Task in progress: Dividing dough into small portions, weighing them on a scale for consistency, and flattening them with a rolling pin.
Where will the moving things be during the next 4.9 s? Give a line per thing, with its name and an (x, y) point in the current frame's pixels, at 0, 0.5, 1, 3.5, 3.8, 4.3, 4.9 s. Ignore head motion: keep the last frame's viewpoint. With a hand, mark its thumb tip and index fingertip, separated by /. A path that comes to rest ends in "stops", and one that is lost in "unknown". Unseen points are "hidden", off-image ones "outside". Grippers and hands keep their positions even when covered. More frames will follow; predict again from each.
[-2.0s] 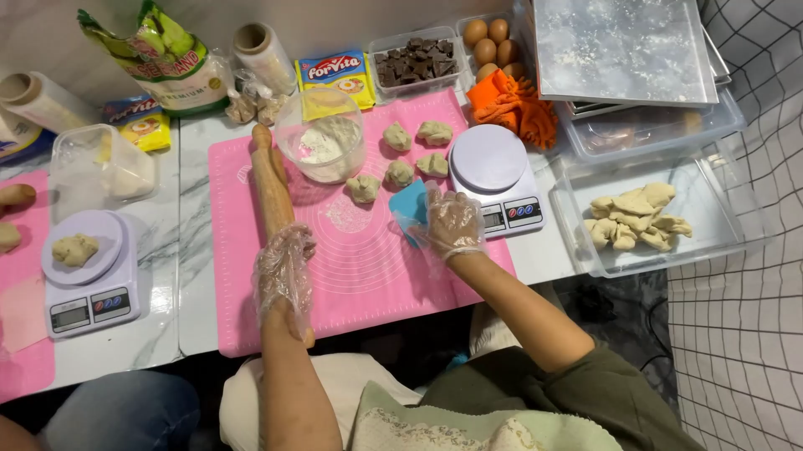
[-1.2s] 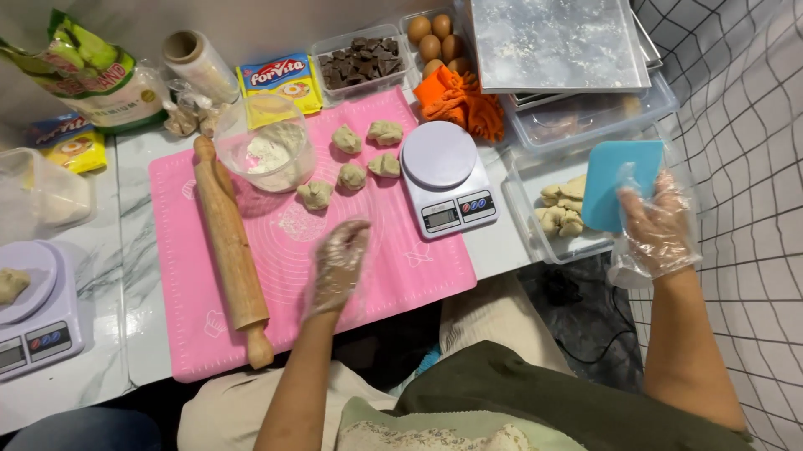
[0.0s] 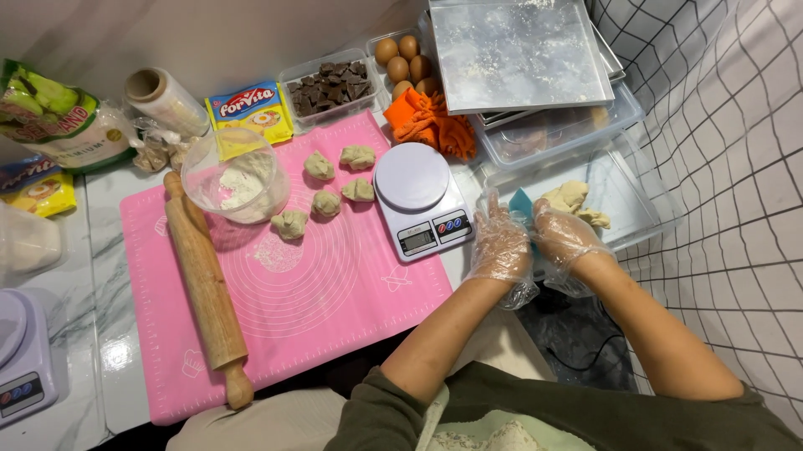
blue plastic dough scraper: (523, 215) (510, 207) (520, 209) (566, 215) (561, 226) (539, 237) (525, 224)
left hand: (517, 230)/(515, 214) (511, 218)/(503, 206) (517, 217)/(500, 201) (441, 285)/(446, 274) (498, 286)/(503, 282) (517, 281)/(530, 264) (526, 272)/(526, 260)
right hand: (540, 234)/(546, 214) (532, 236)/(534, 210) (534, 235)/(538, 222) (595, 210)/(587, 225) (585, 226)/(581, 229) (559, 246)/(567, 239) (541, 245)/(550, 237)

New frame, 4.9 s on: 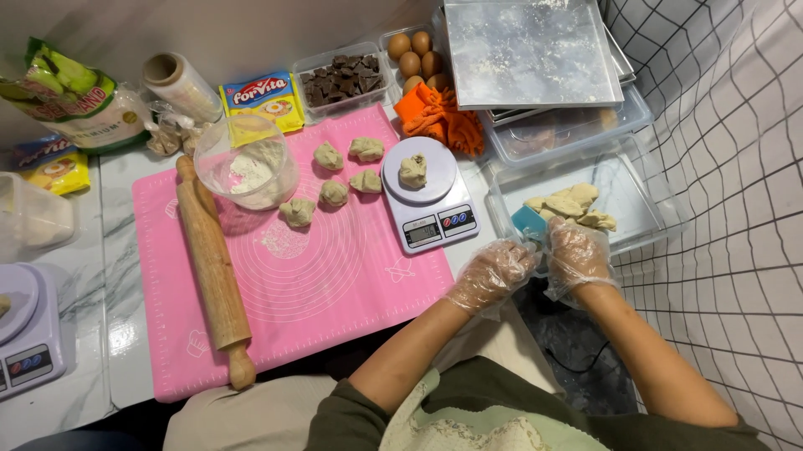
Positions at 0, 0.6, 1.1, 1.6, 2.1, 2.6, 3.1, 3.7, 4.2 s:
blue plastic dough scraper: (532, 225) (607, 199) (609, 196) (644, 203) (595, 190) (635, 180) (630, 184) (633, 179) (508, 174)
small strip of dough: hidden hidden hidden hidden hidden (528, 192) (516, 167) (426, 158) (424, 157)
left hand: (532, 273)/(532, 261) (546, 259)/(533, 254) (550, 236)/(534, 236) (540, 198)/(530, 202) (531, 201)/(551, 178) (525, 194)/(520, 205) (499, 159)/(503, 168) (414, 159)/(409, 157) (409, 159)/(400, 149)
right hand: (547, 248)/(557, 240) (605, 188)/(612, 188) (600, 193)/(607, 195) (645, 208)/(659, 206) (551, 225)/(591, 204) (619, 194)/(623, 195) (630, 204)/(634, 193) (634, 196)/(633, 190) (522, 171)/(520, 164)

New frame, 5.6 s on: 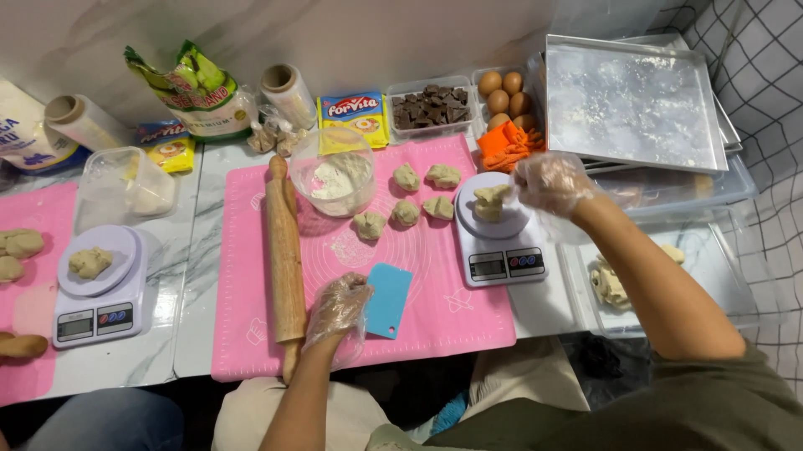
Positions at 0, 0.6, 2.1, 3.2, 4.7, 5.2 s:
small lump of dough: (489, 204) (486, 202) (372, 284) (372, 273) (360, 272) (322, 294)
left hand: (377, 292)/(373, 288) (347, 281)/(347, 277) (352, 267)/(383, 276) (359, 259)/(379, 250) (348, 256)/(360, 248) (328, 276)/(325, 268)
right hand: (519, 200)/(524, 195) (482, 220)/(473, 185) (398, 269)/(395, 268) (409, 209)/(408, 208) (386, 258)/(382, 254) (485, 277)/(497, 252)

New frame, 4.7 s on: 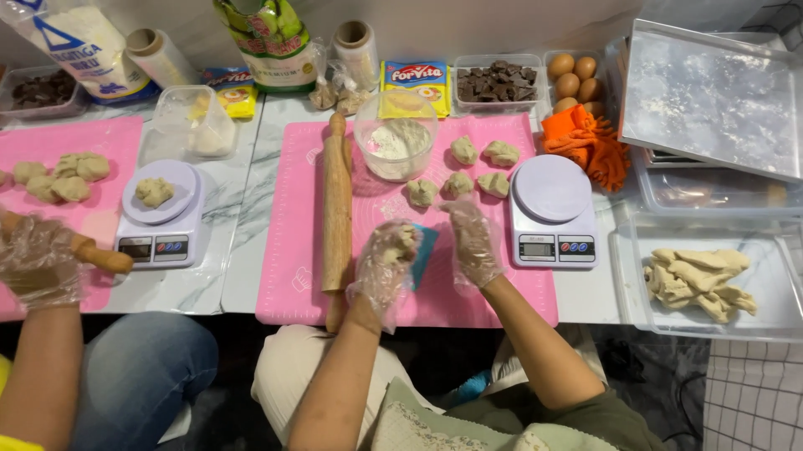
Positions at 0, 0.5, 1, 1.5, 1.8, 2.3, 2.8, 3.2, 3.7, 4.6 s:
large mass of dough: (698, 282) (698, 282) (698, 282) (698, 282) (698, 282) (693, 281) (706, 279) (762, 257) (633, 292) (721, 278)
small lump of dough: (401, 243) (369, 256) (362, 257) (357, 256) (374, 247) (374, 251) (440, 248) (441, 250) (440, 262) (440, 262)
left hand: (391, 226)/(401, 221) (376, 240)/(374, 232) (364, 237)/(359, 253) (350, 234)/(363, 236) (366, 237)/(363, 239) (379, 239)/(380, 233) (451, 264)/(447, 252) (474, 270)/(446, 225) (570, 322)/(568, 269) (612, 272)/(631, 270)
right hand: (429, 232)/(425, 228) (528, 264)/(545, 240) (598, 274)/(599, 261) (566, 278)/(562, 252) (562, 263)/(564, 261) (672, 322)/(694, 255) (679, 296)/(724, 265) (743, 273)/(800, 247) (620, 293)/(657, 274) (707, 287)/(766, 277)

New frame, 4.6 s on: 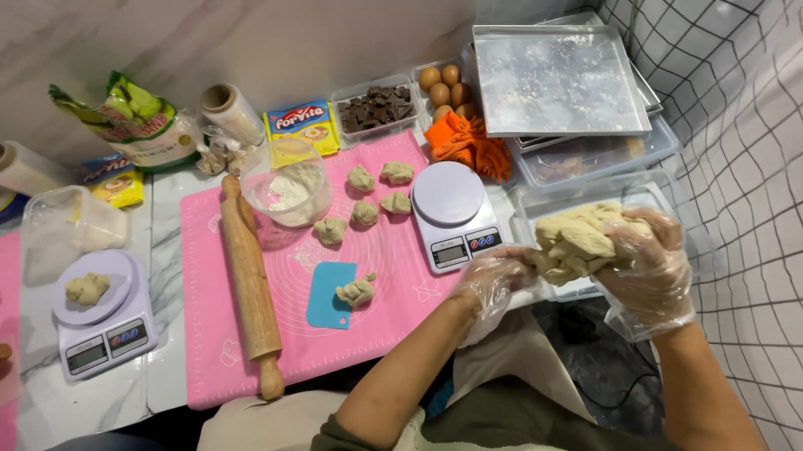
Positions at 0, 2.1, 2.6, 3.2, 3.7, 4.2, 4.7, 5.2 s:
large mass of dough: (587, 242) (599, 220) (593, 244) (595, 228) stops
small lump of dough: (356, 292) (356, 292) (356, 292) (356, 292) (356, 292) (353, 287) (275, 280) (296, 312)
left hand: (517, 255)/(531, 249) (572, 281)/(569, 268) (569, 262)/(567, 250) (564, 251)/(562, 260) (495, 256)/(497, 248) (373, 294)/(367, 262) (286, 269)/(287, 260) (313, 291)/(309, 308)
right hand: (584, 250)/(616, 232) (584, 225)/(586, 211) (594, 233)/(603, 231) (616, 234)/(629, 248) (648, 220)/(653, 212) (467, 238)/(460, 232) (332, 310)/(331, 261) (336, 284)/(350, 257)

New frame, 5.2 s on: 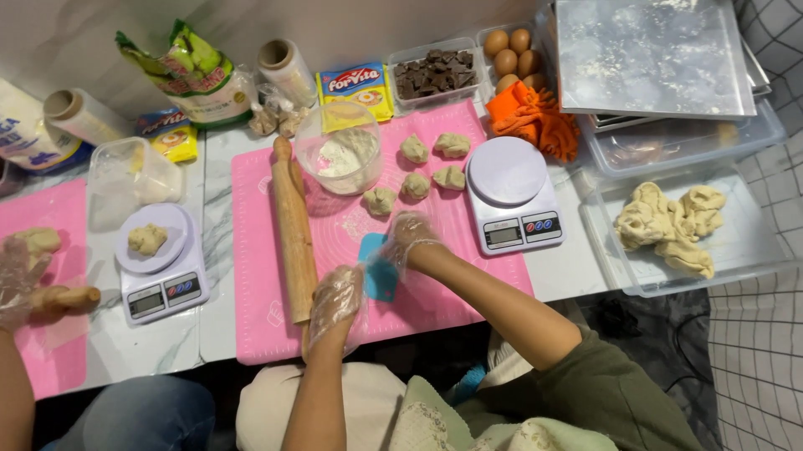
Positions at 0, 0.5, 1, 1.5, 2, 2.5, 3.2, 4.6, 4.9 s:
blue plastic dough scraper: (378, 267) (378, 257) (381, 256) (384, 254) (380, 257) (392, 292) (381, 313) (732, 227) (732, 227)
small lump of dough: (344, 283) (351, 275) (354, 267) hidden hidden hidden hidden hidden (375, 259)
left hand: (362, 264)/(354, 280) (370, 269)/(354, 270) (368, 264)/(357, 263) (372, 267)/(362, 260) (378, 297)/(368, 284) (389, 324)/(366, 274) (376, 284)/(373, 269) (447, 268)/(422, 233) (460, 228)/(458, 224)
right hand: (383, 259)/(398, 233) (388, 250)/(391, 234) (390, 236)/(392, 236) (406, 249)/(408, 246) (422, 214)/(416, 205) (400, 262)/(396, 263) (393, 345)/(391, 331) (405, 168)/(426, 158) (397, 184)/(416, 163)

